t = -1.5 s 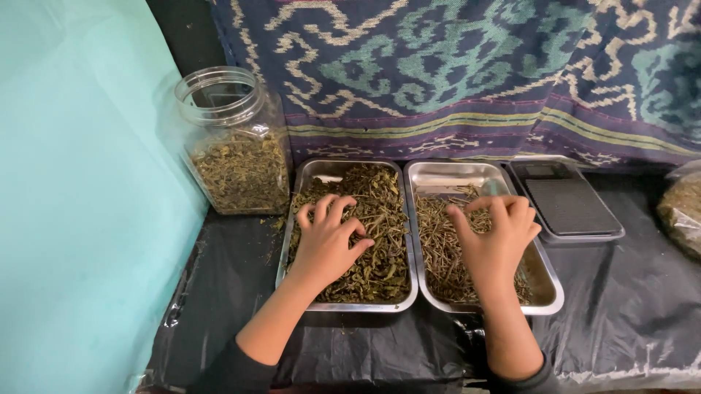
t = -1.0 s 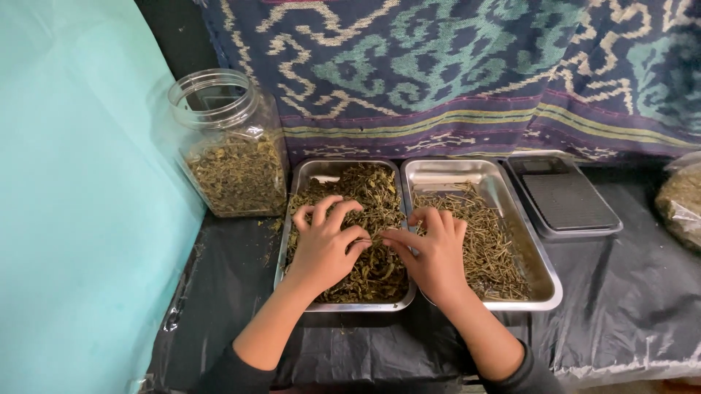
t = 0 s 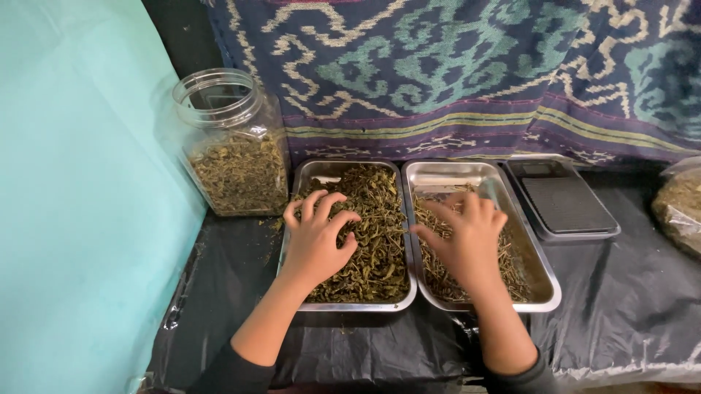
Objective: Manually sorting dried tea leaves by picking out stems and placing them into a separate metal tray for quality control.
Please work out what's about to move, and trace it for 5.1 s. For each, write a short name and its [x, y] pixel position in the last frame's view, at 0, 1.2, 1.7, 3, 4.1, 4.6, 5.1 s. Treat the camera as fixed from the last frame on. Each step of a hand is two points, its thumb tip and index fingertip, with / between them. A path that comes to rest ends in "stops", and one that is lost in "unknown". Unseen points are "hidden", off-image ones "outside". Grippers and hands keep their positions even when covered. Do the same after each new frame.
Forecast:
left hand: [349, 232]/[354, 221] [369, 231]/[364, 229] [339, 210]/[333, 200] [367, 231]/[359, 232] [356, 217]/[355, 214] [355, 218]/[351, 221] [352, 217]/[348, 221]
right hand: [416, 225]/[426, 204] [386, 236]/[389, 232] [464, 208]/[483, 182] [410, 225]/[413, 224] [406, 236]/[409, 234] [393, 253]/[397, 249] [445, 221]/[457, 202]

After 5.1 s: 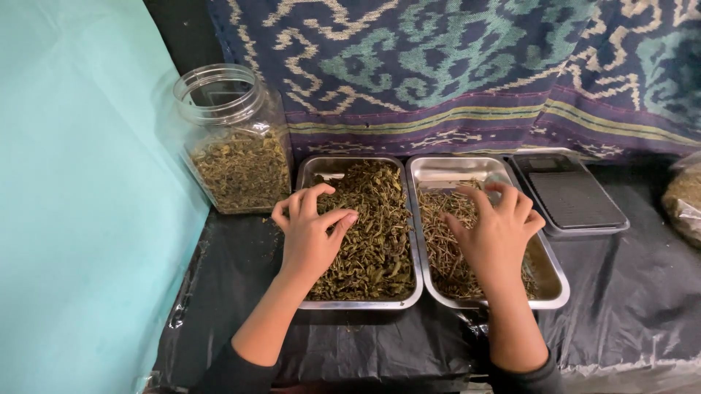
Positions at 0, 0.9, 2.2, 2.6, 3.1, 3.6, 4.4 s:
thin dried tea stem: hidden hidden [371, 228] [389, 206] hidden hidden hidden
left hand: [355, 212]/[351, 216] [354, 213]/[348, 217] [362, 218]/[353, 219] [360, 218]/[353, 216] [353, 200]/[351, 191] [361, 177]/[368, 180] [360, 185]/[353, 188]
right hand: [450, 215]/[462, 196] [402, 239]/[402, 231] [379, 233]/[379, 233] [404, 222]/[398, 212] [441, 198]/[447, 184] [440, 192]/[445, 176] [429, 191]/[431, 181]

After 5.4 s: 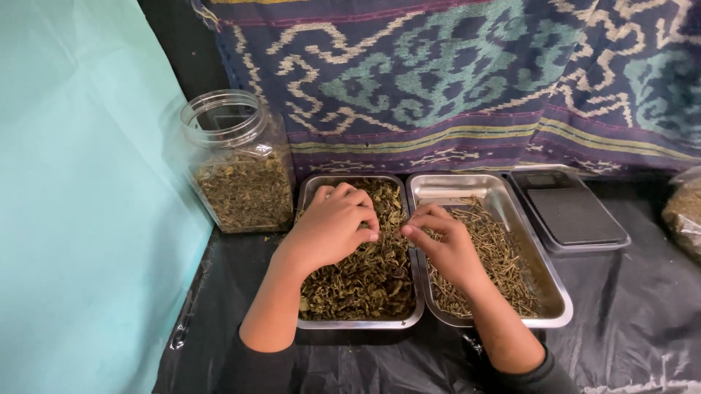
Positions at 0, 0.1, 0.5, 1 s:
left hand: [374, 235]/[364, 241] [373, 238]/[364, 242] [371, 233]/[377, 227] [381, 238]/[372, 236]
right hand: [401, 232]/[404, 237] [400, 232]/[402, 236] [459, 201]/[474, 201] [449, 203]/[458, 200]

